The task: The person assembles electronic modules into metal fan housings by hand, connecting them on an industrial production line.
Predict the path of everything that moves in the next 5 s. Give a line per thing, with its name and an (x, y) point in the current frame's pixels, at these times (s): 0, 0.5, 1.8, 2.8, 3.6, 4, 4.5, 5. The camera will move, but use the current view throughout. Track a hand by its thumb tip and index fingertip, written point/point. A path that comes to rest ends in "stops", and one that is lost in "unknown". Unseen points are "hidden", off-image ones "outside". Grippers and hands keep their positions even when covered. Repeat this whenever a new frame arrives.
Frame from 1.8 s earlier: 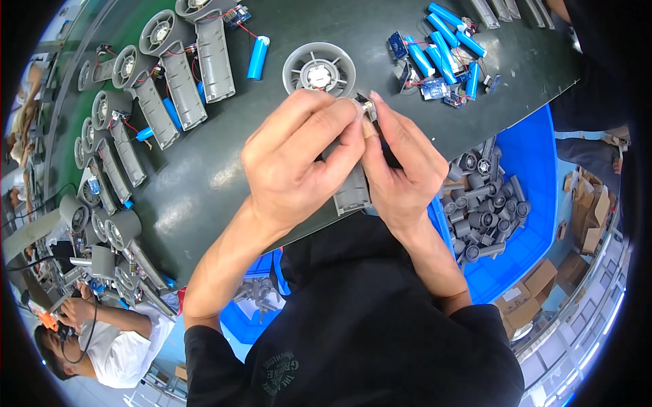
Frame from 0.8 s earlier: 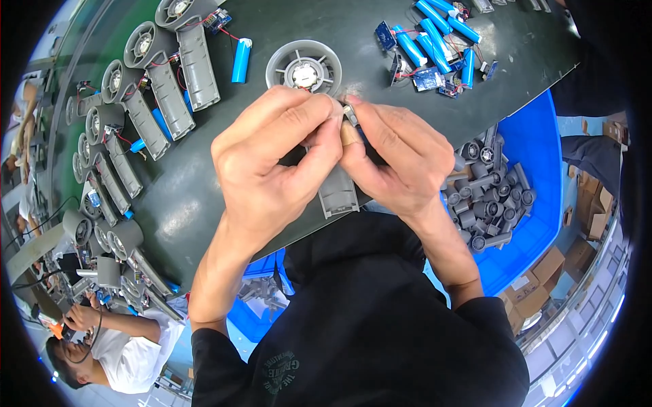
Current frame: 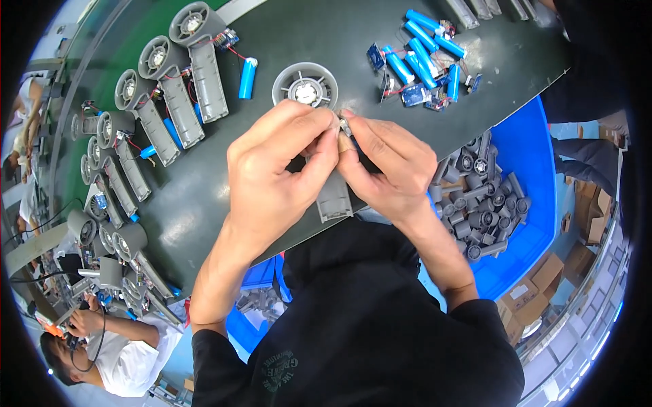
gray fan housing: (318, 137) (281, 62) (93, 99) stops
gray fan housing: (463, 12) (463, 12) outside (295, 155) (295, 155) (295, 155) (295, 155) (274, 135)
blue battery with wired circuit board: (345, 126) (321, 31) (104, 82) stops
blue battery with wired circuit board: (396, 65) (396, 65) (389, 71) (288, 134) (351, 154) (345, 138) (337, 123) (349, 130)
left hand: (328, 134)/(329, 118) (264, 55)/outside (368, 77)/(370, 55) (242, 121)/(280, 155) (301, 152)/(307, 136) (307, 141)/(307, 126) (303, 140)/(284, 115) (304, 144)/(293, 117)
right hand: (348, 139)/(348, 115) (336, 47)/(326, 28) outside (312, 175)/(267, 85) (358, 161)/(348, 149) (348, 148)/(343, 132) (331, 140)/(335, 111) (324, 138)/(338, 106)

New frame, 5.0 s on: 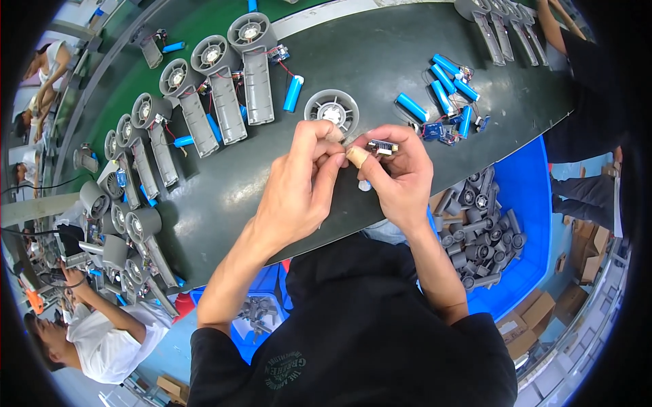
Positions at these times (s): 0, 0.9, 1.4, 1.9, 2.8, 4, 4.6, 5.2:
gray fan housing: (324, 144) (335, 161) stops
blue battery with wired circuit board: (378, 152) (370, 149) (358, 155) (364, 156) (359, 154) (358, 155) (352, 154) (352, 155)
left hand: (338, 159)/(333, 134) (332, 157)/(335, 146) (339, 160)/(343, 150) (345, 162)/(346, 151) stops
right hand: (355, 156)/(370, 131) (361, 162)/(362, 131) (360, 161)/(356, 137) (372, 165)/(370, 133) (360, 166)/(361, 139) (358, 165)/(360, 139) stops

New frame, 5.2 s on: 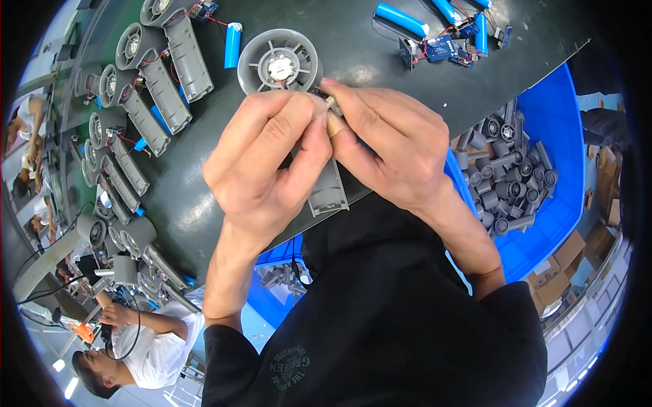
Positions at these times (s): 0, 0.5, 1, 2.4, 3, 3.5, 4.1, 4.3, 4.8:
gray fan housing: (301, 117) (305, 115) (306, 115) outside stops
gray fan housing: outside outside outside hidden outside (288, 64) stops
blue battery with wired circuit board: (327, 102) (336, 105) (341, 100) outside stops
blue battery with wired circuit board: (401, 21) (401, 21) (401, 21) (401, 21) (263, 61) (225, 148) (386, 117) (419, 94) (402, 97)
left hand: (312, 117)/(313, 101) (317, 118)/(319, 102) (285, 109)/(268, 67) unknown

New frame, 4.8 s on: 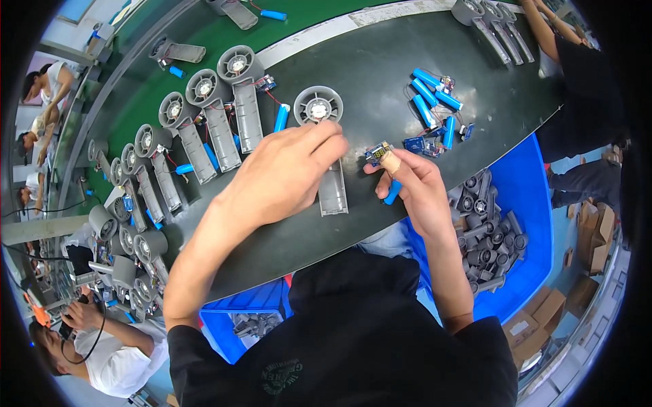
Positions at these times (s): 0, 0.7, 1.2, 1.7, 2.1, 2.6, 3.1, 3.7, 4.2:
blue battery with wired circuit board: (388, 177) (381, 177) (362, 152) (361, 146) (362, 148) (360, 150) stops
left hand: (315, 167)/(338, 152) (317, 177)/(322, 167) (341, 155)/(342, 142) (345, 149)/(345, 142) (345, 152)/(348, 142) (343, 156)/(347, 144) stops
right hand: (389, 159)/(370, 154) (382, 162)/(365, 157) (361, 158)/(356, 139) (360, 157)/(362, 133) (364, 159)/(362, 136) (362, 163)/(362, 140) stops

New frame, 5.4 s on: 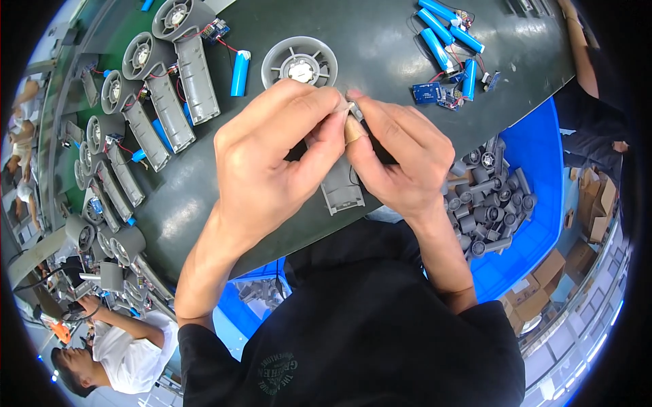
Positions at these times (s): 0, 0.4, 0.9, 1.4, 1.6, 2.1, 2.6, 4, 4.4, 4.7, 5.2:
gray fan housing: (320, 122) (320, 123) (316, 121) (297, 90) (237, 22) outside outside stops
gray fan housing: outside outside outside outside outside outside outside (386, 78) (374, 83) stops
blue battery with wired circuit board: (354, 112) (352, 118) (362, 124) (382, 92) (366, 51) outside outside stops
blue battery with wired circuit board: (437, 51) (437, 51) (437, 51) (437, 51) (437, 51) (437, 51) (437, 51) outside (409, 69) (471, 96) (425, 111)
left hand: (334, 120)/(335, 102) (332, 123)/(336, 105) (320, 101)/(301, 40) (301, 94)/outside (263, 50)/outside outside outside (281, 17)/outside (369, 123)/(423, 72) (401, 130)/(404, 98) (386, 94)/(393, 78)
right hand: (354, 125)/(357, 96) (353, 131)/(353, 104) (361, 127)/(357, 96) (370, 122)/(375, 62) (361, 84)/(353, 12) outside unknown

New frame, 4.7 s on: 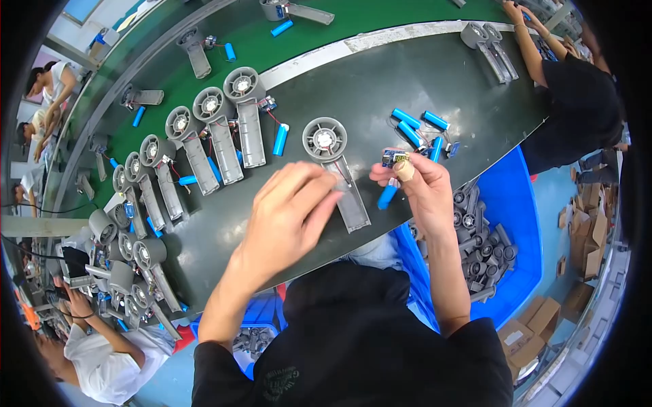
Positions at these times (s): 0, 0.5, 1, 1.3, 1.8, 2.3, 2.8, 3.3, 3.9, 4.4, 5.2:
gray fan housing: (336, 171) (336, 171) (336, 171) (336, 171) (336, 171) (336, 171) (336, 171) (336, 171) (340, 173) (338, 165) (265, 24)
blue battery with wired circuit board: (390, 181) (366, 192) (357, 175) (353, 172) (350, 171) (347, 171) (344, 174) (344, 175) (346, 177) (364, 169) (293, 28)
left hand: (338, 206)/(338, 188) (339, 182)/(341, 172) (337, 181)/(343, 170) (338, 180)/(343, 172) (336, 179)/(341, 169) (336, 178)/(340, 170) (335, 182)/(340, 171) (337, 178)/(341, 168) (338, 183)/(343, 169) (335, 166)/(314, 110) (263, 12)/(245, 1)
right hand: (396, 165)/(380, 154) (365, 183)/(358, 165) (357, 183)/(354, 160) (354, 182)/(353, 159) (350, 181)/(351, 157) (348, 180)/(350, 158) (347, 184)/(349, 162) (348, 185)/(349, 164) (349, 187)/(349, 167) (360, 180)/(359, 152) (303, 8)/(315, 5)

